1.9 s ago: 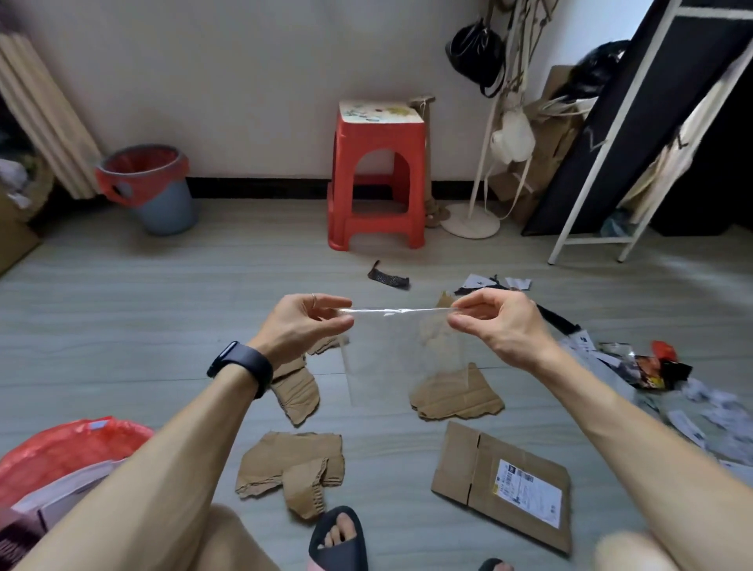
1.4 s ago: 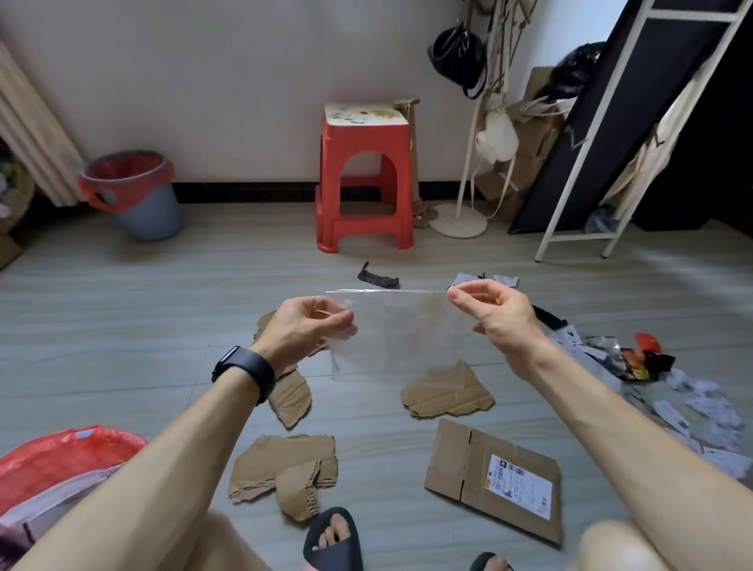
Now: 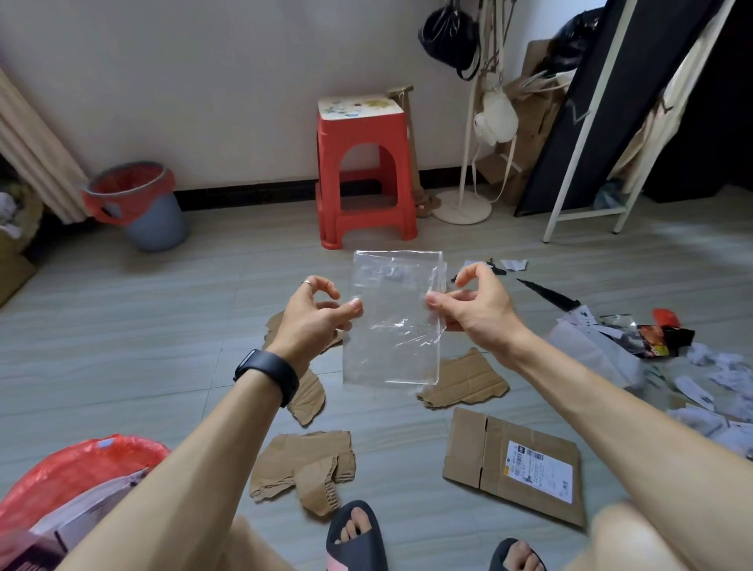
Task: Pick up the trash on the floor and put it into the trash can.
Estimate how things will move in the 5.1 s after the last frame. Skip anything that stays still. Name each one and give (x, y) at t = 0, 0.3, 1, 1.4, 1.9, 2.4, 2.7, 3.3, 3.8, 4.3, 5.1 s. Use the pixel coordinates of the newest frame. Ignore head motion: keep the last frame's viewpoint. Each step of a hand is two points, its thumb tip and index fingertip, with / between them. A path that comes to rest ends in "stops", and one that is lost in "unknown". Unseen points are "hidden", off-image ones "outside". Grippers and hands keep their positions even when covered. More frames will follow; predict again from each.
clear plastic bag: (394, 318) (387, 319) (372, 331) (334, 331) (279, 316) (218, 320) (101, 394) (75, 502) (97, 517) (112, 516) (110, 506)
left hand: (361, 301)/(341, 297) (361, 304)/(356, 285) (352, 335)/(333, 303) (314, 325)/(299, 334) (278, 311)/(249, 345) (215, 328)/(192, 350) (72, 406)/(70, 388) (148, 501)/(125, 467) (176, 516)/(144, 487) (173, 523)/(148, 487) (168, 377)/(170, 347)
right hand: (428, 298)/(451, 286) (408, 337)/(412, 290) (395, 312)/(402, 311) (343, 320)/(371, 316) (295, 302)/(300, 309) (221, 322)/(226, 326) (160, 393)/(171, 384) (151, 508)/(149, 438) (158, 506)/(151, 442) (160, 512)/(158, 449) (227, 397)/(221, 352)

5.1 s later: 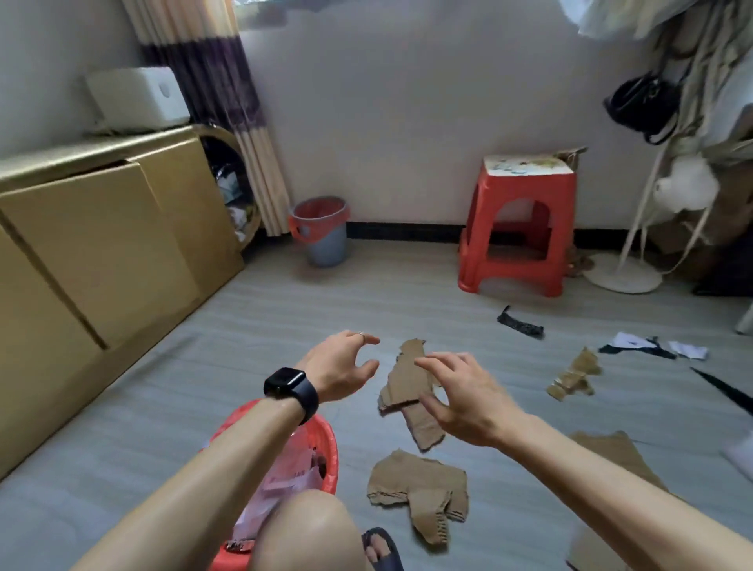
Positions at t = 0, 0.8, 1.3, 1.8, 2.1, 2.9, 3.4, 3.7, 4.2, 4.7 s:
black patterned plastic strip: (520, 325) (520, 325) (520, 325) (520, 325) (520, 325) (538, 352) (529, 431) (494, 392) (303, 425) (308, 460)
brown packing tape strip: (574, 376) (574, 376) (574, 376) (574, 376) (574, 376) (582, 375) (587, 419) (581, 394) (426, 408) (453, 398)
left hand: (376, 361)/(376, 339) (724, 451)/(732, 429) (618, 432)/(618, 421) (540, 394)/(538, 379) (537, 367)/(534, 352) (529, 357)/(530, 351) (521, 422)/(525, 424) (478, 382)/(487, 385) (289, 433)/(300, 422) (315, 432)/(327, 428)
right hand: (418, 390)/(415, 353) outside (742, 504)/(736, 486) (602, 400)/(610, 390) (579, 386)/(587, 375) (581, 384)/(581, 379) (607, 419)/(595, 413) (599, 390)/(579, 372) (422, 397)/(422, 395) (448, 386)/(452, 384)

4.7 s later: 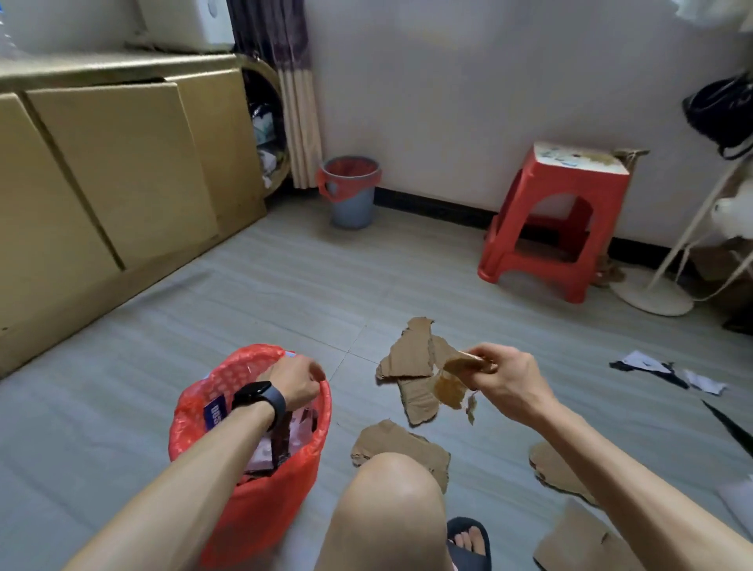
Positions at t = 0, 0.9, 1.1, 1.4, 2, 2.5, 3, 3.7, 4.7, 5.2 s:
brown packing tape strip: (456, 379) (595, 368) (586, 373) (568, 360) (474, 326) (314, 355) (302, 395) (294, 394) (294, 394) hidden
left hand: (311, 384)/(323, 384) (583, 343)/(584, 338) (572, 365)/(576, 347) (543, 342)/(558, 331) (479, 333)/(476, 310) (312, 357)/(316, 355) (314, 402)/(294, 369) (297, 432)/(289, 400) (281, 379)/(283, 361) (440, 322)/(446, 305)
right hand: (454, 366)/(459, 365) (610, 385)/(598, 370) (599, 378)/(584, 364) (587, 350)/(572, 355) (479, 321)/(474, 326) (367, 378)/(370, 375) (306, 407)/(316, 366) (317, 415)/(323, 369) (339, 390)/(352, 350) (490, 366)/(484, 335)

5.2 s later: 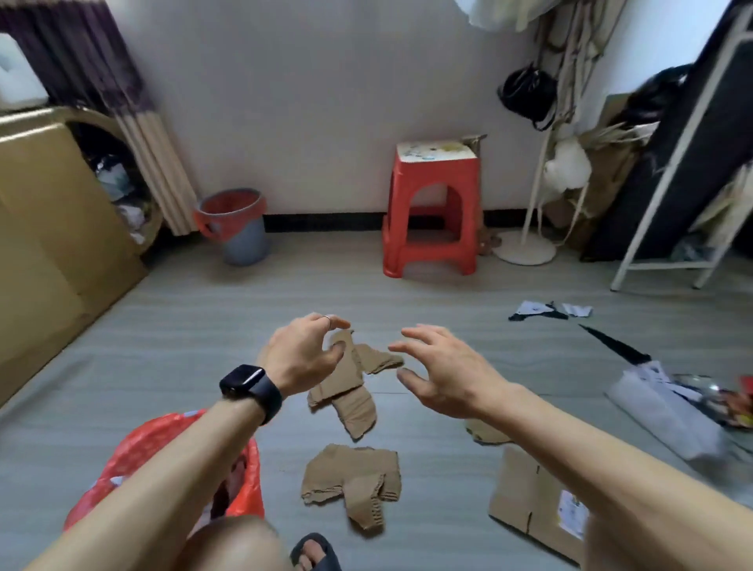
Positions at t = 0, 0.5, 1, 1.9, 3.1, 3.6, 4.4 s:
white paper scrap: hidden outside outside outside outside (689, 562) (277, 351)
crumpled black and white wrapper scrap: hidden outside outside outside outside outside (406, 324)
left hand: (346, 339)/(350, 321) (623, 376)/(630, 356) (706, 488)/(711, 474) (656, 545)/(652, 536) (664, 557)/(692, 556) (652, 533)/(670, 542) (255, 360)/(265, 352)
right hand: (399, 367)/(390, 339) outside outside outside outside outside (412, 326)/(403, 318)

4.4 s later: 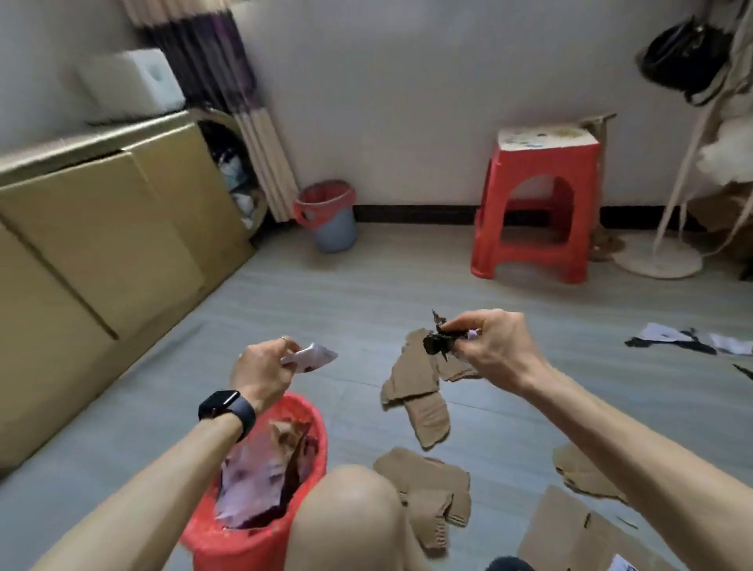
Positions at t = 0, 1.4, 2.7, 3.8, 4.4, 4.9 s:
left hand: (288, 365)/(299, 357) (561, 365)/(568, 354) outside outside outside outside
right hand: (452, 343)/(442, 332) (648, 406)/(635, 386) outside outside outside outside

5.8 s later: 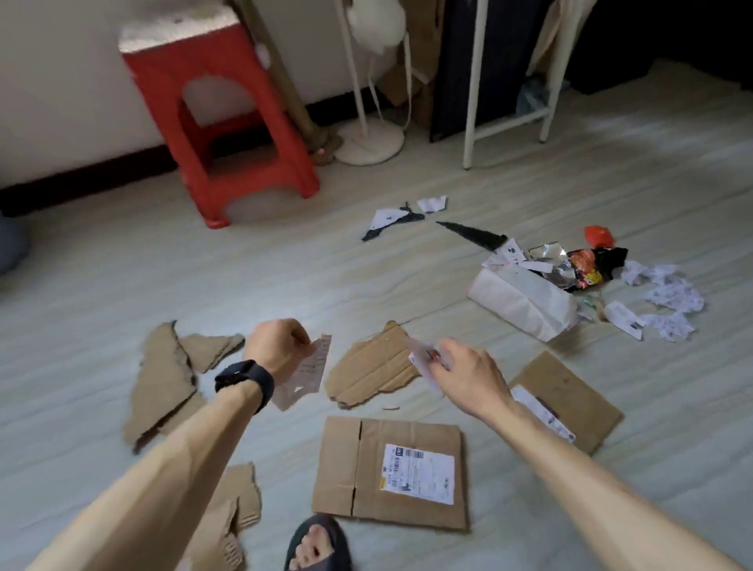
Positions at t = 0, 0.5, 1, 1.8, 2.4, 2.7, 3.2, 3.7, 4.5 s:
white receipt with crumpled tissue: (304, 372) outside outside hidden hidden hidden hidden hidden hidden
torn white paper with colorful logo: (427, 359) outside outside outside hidden hidden hidden hidden hidden
tiny cardboard sliver: (391, 409) (391, 409) (391, 409) (391, 409) (391, 409) (376, 403) (351, 401) (372, 369) hidden
large white paper bag: (524, 300) (524, 300) (524, 300) (524, 300) (524, 300) (524, 300) (524, 300) (524, 300) (509, 286)
left hand: (313, 343)/(307, 345) outside outside (143, 422)/(153, 400) (321, 436)/(325, 413) (338, 463)/(338, 419) (340, 399)/(340, 402) (374, 363)/(370, 371) (373, 357)/(372, 359)
right hand: (426, 356)/(447, 369) outside outside (237, 356)/(241, 337) (385, 398)/(378, 390) (372, 401)/(378, 403) (353, 405)/(354, 405) (388, 379)/(395, 375) (498, 315)/(494, 308)

